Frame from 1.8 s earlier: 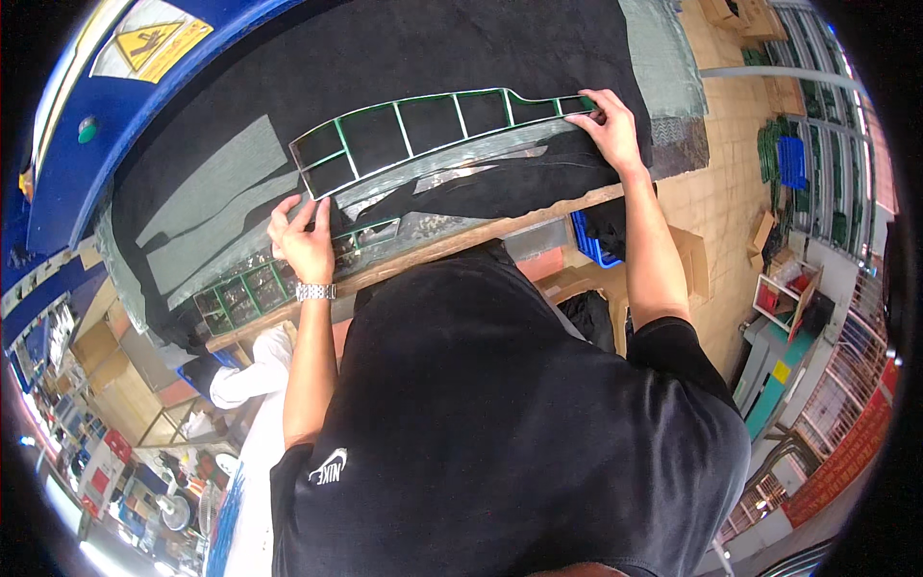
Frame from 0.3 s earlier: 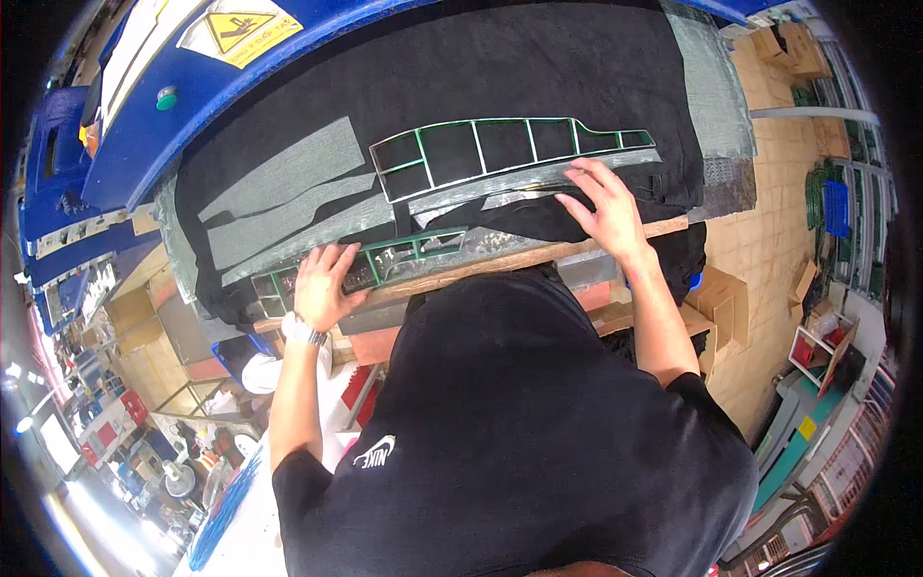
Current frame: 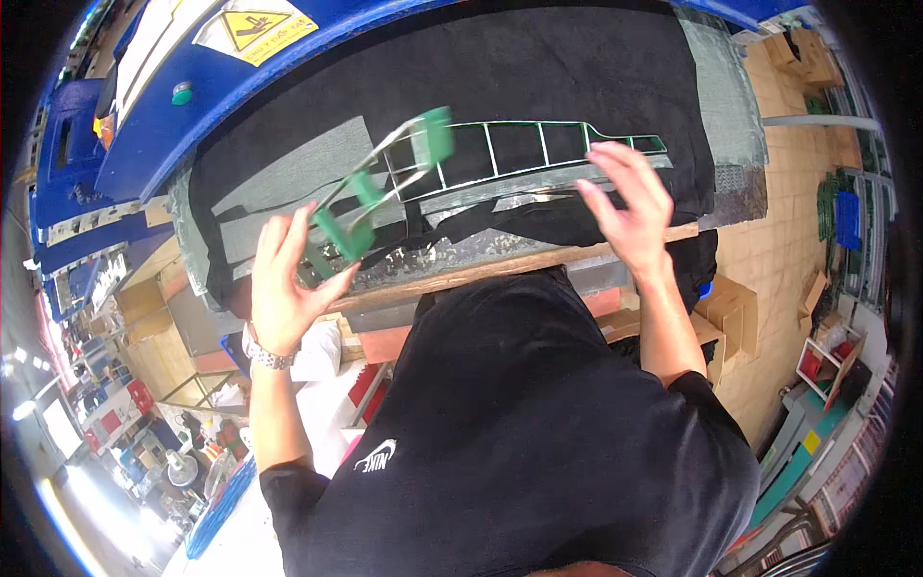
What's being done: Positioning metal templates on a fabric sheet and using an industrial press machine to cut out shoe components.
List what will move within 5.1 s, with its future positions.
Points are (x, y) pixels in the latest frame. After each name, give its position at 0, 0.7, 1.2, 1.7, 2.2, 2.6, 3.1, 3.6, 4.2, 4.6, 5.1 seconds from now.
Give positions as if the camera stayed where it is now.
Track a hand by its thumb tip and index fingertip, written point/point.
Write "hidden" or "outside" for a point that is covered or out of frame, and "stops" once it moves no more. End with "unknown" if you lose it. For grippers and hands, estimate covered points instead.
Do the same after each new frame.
green metal cutting die: (372, 190) (259, 73) (489, 106) (508, 92) (514, 92) (514, 103) (522, 100) (521, 104) (505, 100) stops
large black fabric sheet: (461, 84) (461, 84) (461, 84) (461, 84) (461, 84) (461, 84) (461, 84) (461, 84) (394, 62) (400, 78) (428, 70)
sliding press table with wooden edge: (469, 213) (469, 213) (469, 213) (469, 213) (469, 213) (469, 213) (469, 213) (469, 213) (445, 130) (417, 97) (437, 89)
left hand: (347, 272)/(320, 206) (299, 107)/(237, 56) (347, 112)/(382, 119) (451, 75)/(470, 90) (366, 138)/(360, 132) (376, 139)/(373, 135) (370, 148)/(369, 138) (370, 149)/(368, 137) (447, 174)/(436, 155) (444, 131)/(427, 108) (446, 125)/(431, 102)
right hand: (581, 191)/(592, 160) (512, 268)/(523, 230) (505, 173)/(477, 129) (582, 105)/(537, 55) (588, 111)/(562, 53) (583, 117)/(557, 68) (638, 98)/(643, 82) (647, 109)/(647, 88) outside outside (573, 101)/(575, 77)

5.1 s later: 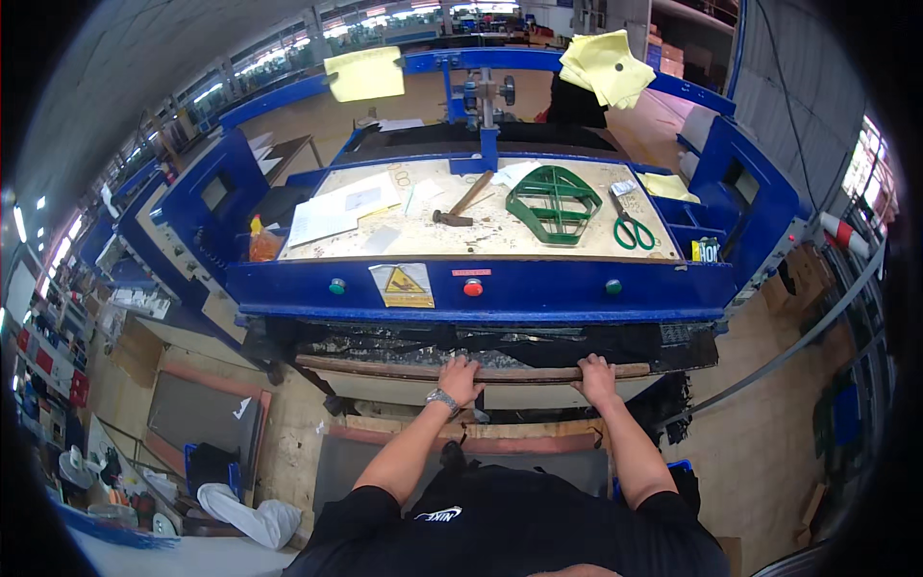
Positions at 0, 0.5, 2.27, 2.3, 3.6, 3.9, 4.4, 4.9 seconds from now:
long black cut fabric piece: hidden hidden (428, 405) (420, 413) (371, 421) stops
large black fabric sheet: (483, 343) (460, 338) (453, 342) stops
sliding press table with wooden edge: (483, 359) (456, 354) (449, 459) stops
left hand: (482, 386)/(478, 367) (485, 391)/(477, 374) (384, 408)/(385, 399) (360, 415)/(359, 406) (366, 381)/(472, 349) (410, 371)/(509, 340) (351, 366)/(429, 350) (384, 402)/(440, 387)
right hand: (574, 385)/(580, 368) (578, 391)/(582, 375) (520, 424)/(522, 422) (515, 423)/(519, 423) (507, 419)/(509, 410) (512, 418)/(514, 409) (553, 394)/(555, 355) (557, 392)/(556, 368)

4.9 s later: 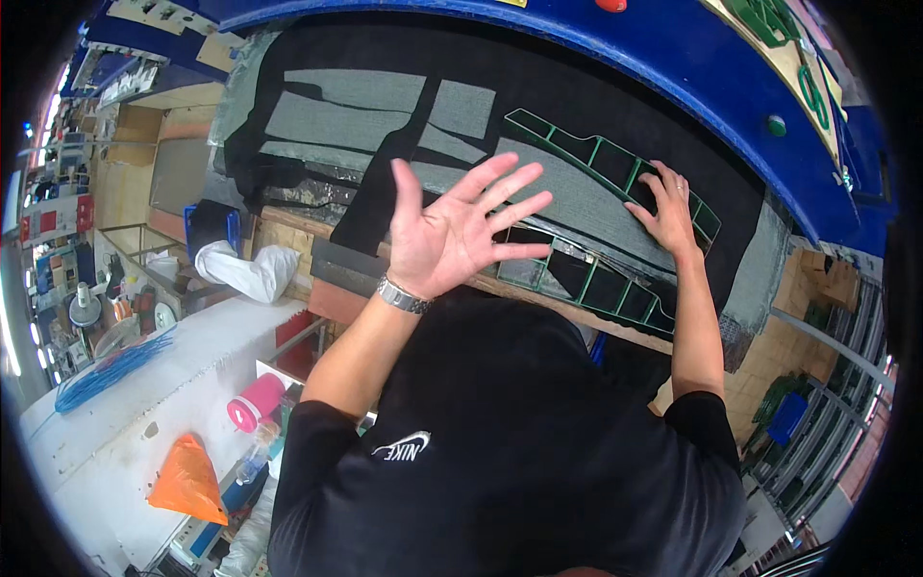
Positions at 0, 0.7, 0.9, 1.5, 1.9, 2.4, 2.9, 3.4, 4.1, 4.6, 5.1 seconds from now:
green metal cutting die: (617, 169) (624, 227) (624, 224) (635, 237) (635, 237) (635, 237) (613, 236) (614, 242) (580, 216) stops
long black cut fabric piece: hidden (625, 175) (625, 175) (630, 182) (736, 207) (786, 208) (735, 176) (750, 293) (759, 312) (851, 441) (787, 359)
left hand: (412, 159)/(514, 152) (440, 120)/(451, 142) (446, 137)/(456, 158) (465, 122)/(480, 141) (589, 162)/(566, 111) (720, 242)/(722, 219) (640, 227)/(638, 205) (653, 235)/(657, 214) (679, 244)/(687, 234) (673, 231)/(691, 235) (758, 387)/(774, 348)
right hand: (634, 205)/(645, 176) (629, 261)/(638, 230) (618, 243)/(628, 216) (535, 130)/(537, 127) (756, 140)/(762, 121) unknown

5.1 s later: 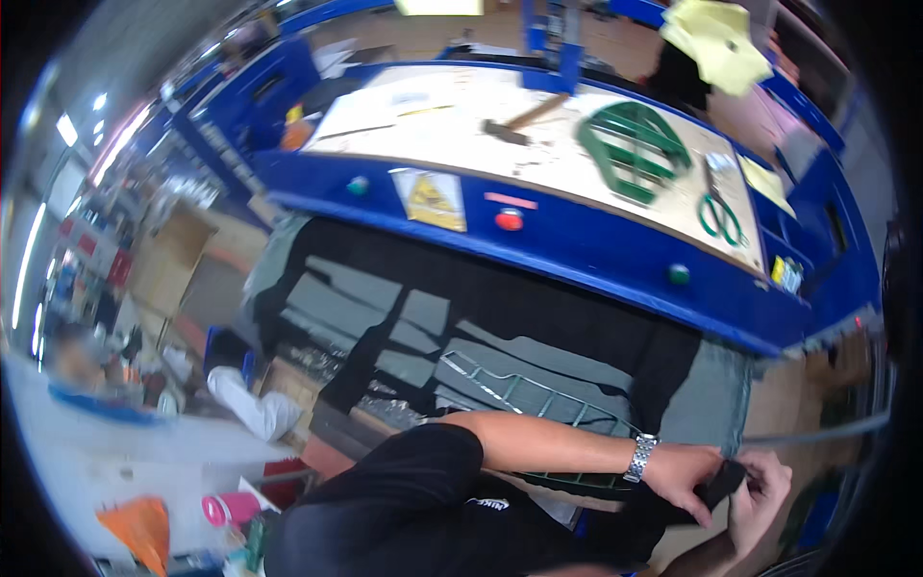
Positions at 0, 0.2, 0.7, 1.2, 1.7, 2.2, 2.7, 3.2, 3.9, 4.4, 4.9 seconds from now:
long black cut fabric piece: (366, 353) (366, 353) (366, 353) (349, 351) (329, 349) (304, 345) (289, 454) outside outside outside hidden
long black cut fabric piece: (718, 485) (678, 408) (430, 352) (404, 377) (405, 367) (349, 335) (328, 411) (330, 548) outside outside outside
left hand: (691, 519)/(714, 479) (650, 452)/(658, 439) (361, 419)/(368, 415) (334, 433)/(343, 431) (330, 422)/(328, 417) (348, 363)/(345, 352) (363, 493)/(363, 485) outside outside outside outside
right hand: (741, 469)/(742, 471) (720, 379)/(725, 374) (481, 220)/(491, 227) (439, 287)/(450, 285) (426, 292)/(433, 283) (289, 294)/(276, 277) (227, 345)/(225, 337) (240, 568)/(236, 561) outside outside outside

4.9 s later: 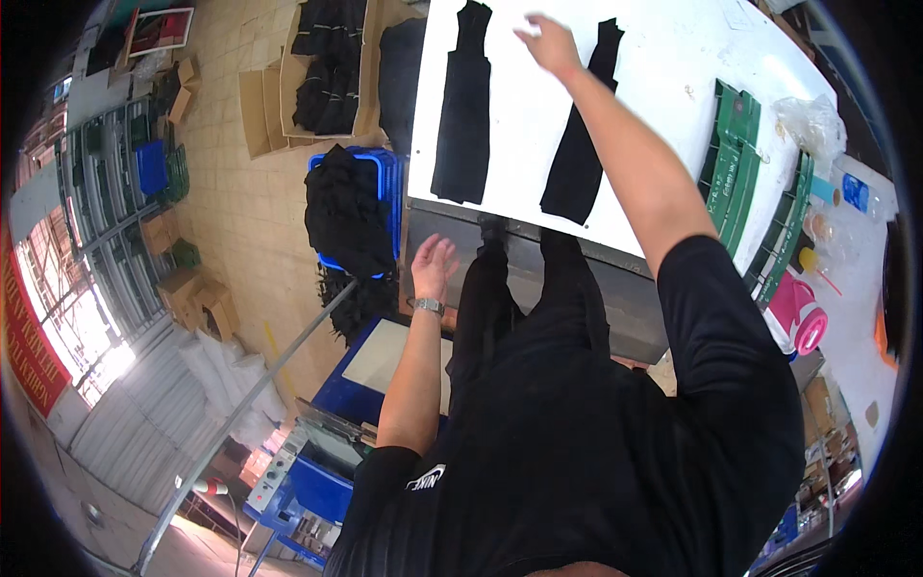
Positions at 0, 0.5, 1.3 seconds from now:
left hand: (443, 243)/(439, 235) (484, 227)/(492, 221) (508, 451)/(516, 457)
right hand: (514, 34)/(525, 21) (633, 377)/(638, 375) (432, 475)/(430, 477)

